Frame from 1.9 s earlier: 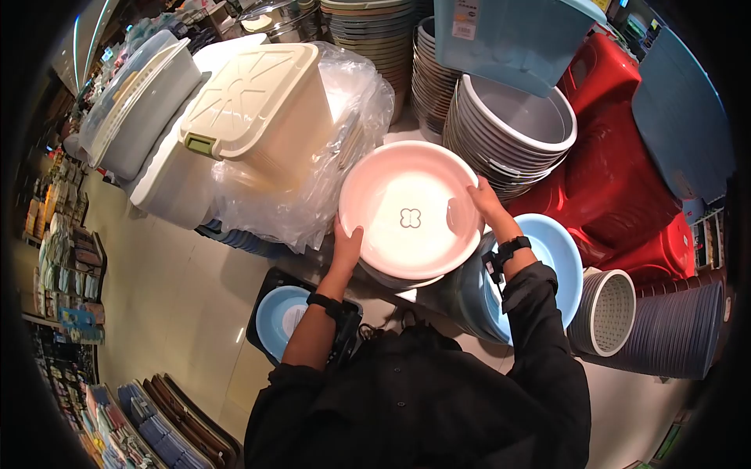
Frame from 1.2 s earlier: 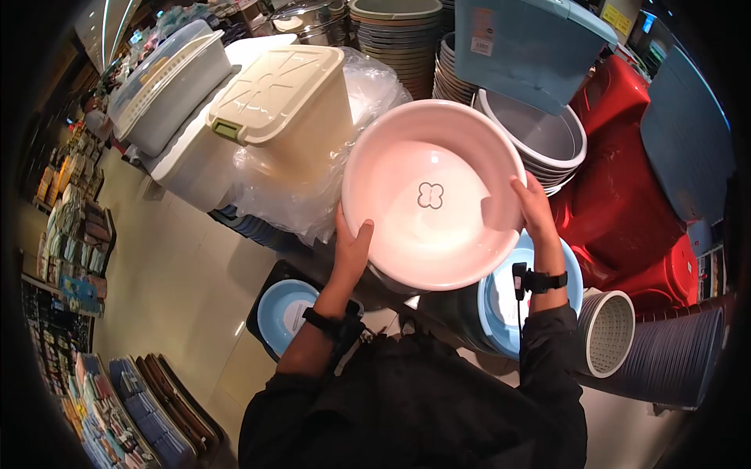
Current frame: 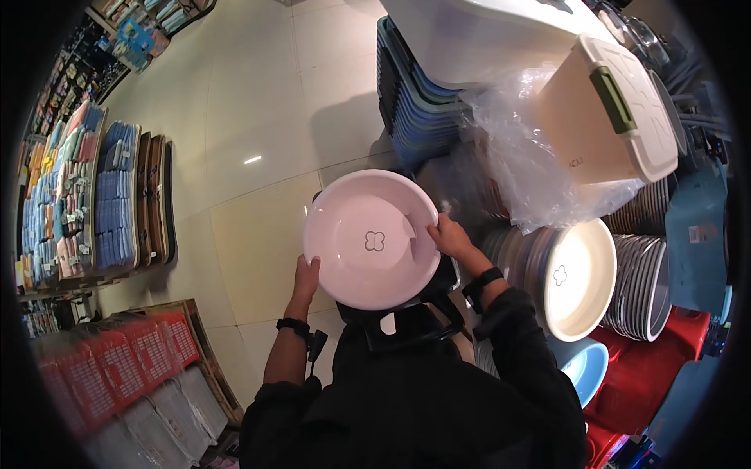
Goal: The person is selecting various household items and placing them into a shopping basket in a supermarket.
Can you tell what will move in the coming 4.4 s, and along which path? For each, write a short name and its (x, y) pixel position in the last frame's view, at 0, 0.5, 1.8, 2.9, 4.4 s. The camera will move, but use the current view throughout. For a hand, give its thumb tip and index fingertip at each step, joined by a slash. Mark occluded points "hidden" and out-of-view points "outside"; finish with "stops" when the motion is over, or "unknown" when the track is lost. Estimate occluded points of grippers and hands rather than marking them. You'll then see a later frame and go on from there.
pink plastic basin: (372, 239) (374, 225) (367, 210) (361, 269) (361, 269)
black wheeled shopping basket: (393, 303) (393, 303) (393, 303) (384, 271) (361, 292)
left hand: (314, 253)/(308, 250) (331, 255)/(320, 243) (350, 261)/(342, 256) (421, 343)/(408, 335) (400, 333)/(387, 324)
right hand: (427, 223)/(440, 221) (418, 222)/(427, 222) (417, 222)/(426, 210) (441, 327)/(445, 307) (431, 302)/(430, 296)

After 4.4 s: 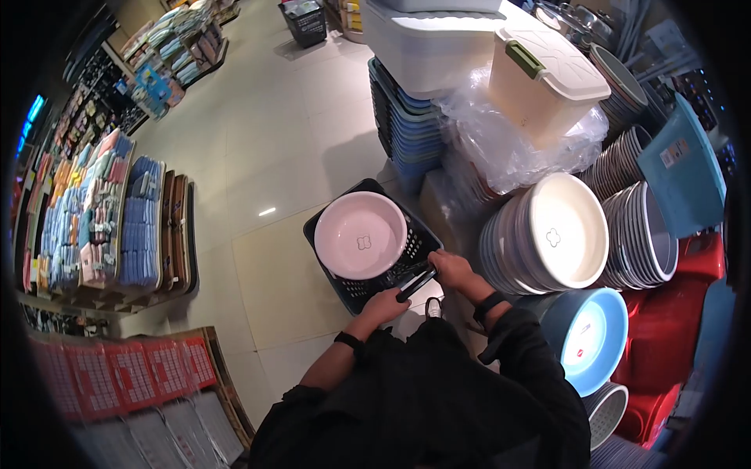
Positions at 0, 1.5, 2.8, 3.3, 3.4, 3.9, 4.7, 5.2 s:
black wheeled shopping basket: (371, 250) (327, 189) (309, 110) (301, 88) (301, 85) (318, 66) (339, 46) (360, 39)
left hand: (411, 299)/(399, 297) (355, 228)/(350, 226) (304, 144)/(301, 144) (300, 120)/(300, 120) (300, 116)/(300, 115) (301, 95)/(301, 95) (319, 69)/(322, 69) (336, 55)/(338, 56)
right hand: (435, 266)/(433, 261) (384, 200)/(383, 197) (335, 133)/(336, 129) (330, 114)/(330, 110) (329, 111)/(329, 107) (326, 92)/(328, 90) (339, 72)/(342, 69) (354, 63)/(358, 59)

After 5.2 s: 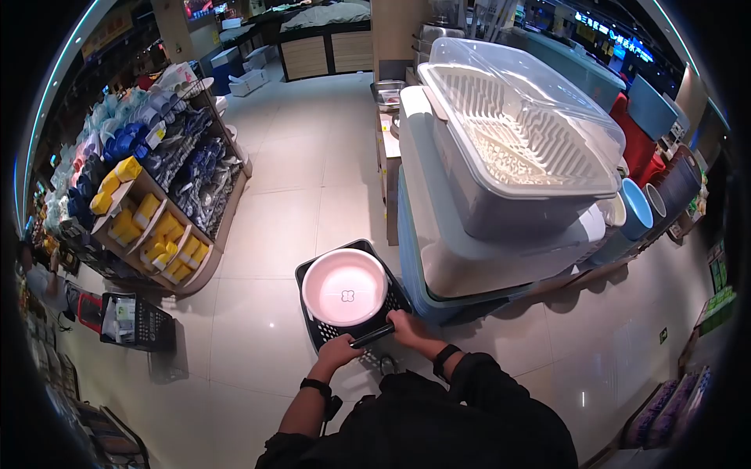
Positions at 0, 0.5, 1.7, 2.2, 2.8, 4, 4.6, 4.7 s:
black wheeled shopping basket: (353, 301) (337, 258) (327, 173) (330, 153) (333, 141) (359, 149) stops
large white storage box: (487, 223) (487, 223) (487, 223) (487, 223) (487, 223) (449, 188) (446, 186) (449, 205)
left hand: (364, 350)/(351, 345) (345, 306)/(335, 303) (317, 212)/(311, 211) (317, 188)/(313, 188) (318, 169)/(314, 172) (430, 86)/(444, 105) (431, 92)/(445, 108) (424, 121)/(430, 133)
right hand: (396, 327)/(391, 319) (377, 285)/(373, 276) (346, 206)/(346, 197) (343, 183)/(344, 175) (342, 169)/(353, 162) (516, 303)/(526, 293) (505, 316)/(516, 300) (484, 336)/(496, 329)

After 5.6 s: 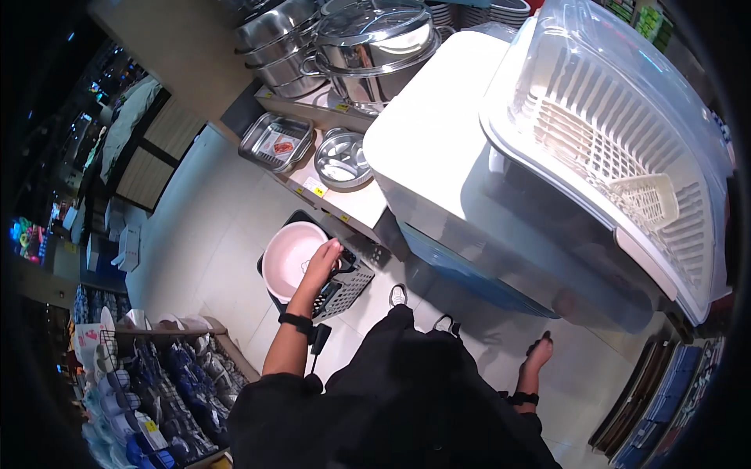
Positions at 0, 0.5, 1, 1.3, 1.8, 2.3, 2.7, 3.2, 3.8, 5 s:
black wheeled shopping basket: (320, 274) (293, 271) (268, 259) (264, 244) (256, 227) (237, 217) (234, 212) (244, 204) stops
steel panda-shaped divided plate: (344, 159) (344, 159) (344, 159) (344, 159) (344, 159) (344, 159) (344, 159) (344, 159) (350, 162) (331, 145)
left hand: (336, 239)/(337, 239) (311, 305)/(302, 302) (295, 289)/(289, 289) (288, 274)/(281, 275) (274, 253)/(266, 257) (255, 239)/(251, 242) (245, 228)/(244, 228) (303, 159)/(306, 147) (328, 134)/(336, 138) (272, 173)/(268, 165)
right hand: (550, 328)/(539, 339) (373, 298)/(385, 270) (309, 276)/(305, 257) (298, 258)/(294, 242) (280, 237)/(276, 222) (260, 224)/(257, 206) (283, 204)/(292, 194) (361, 169)/(379, 161) (374, 152)/(397, 155) (343, 160)/(355, 148)

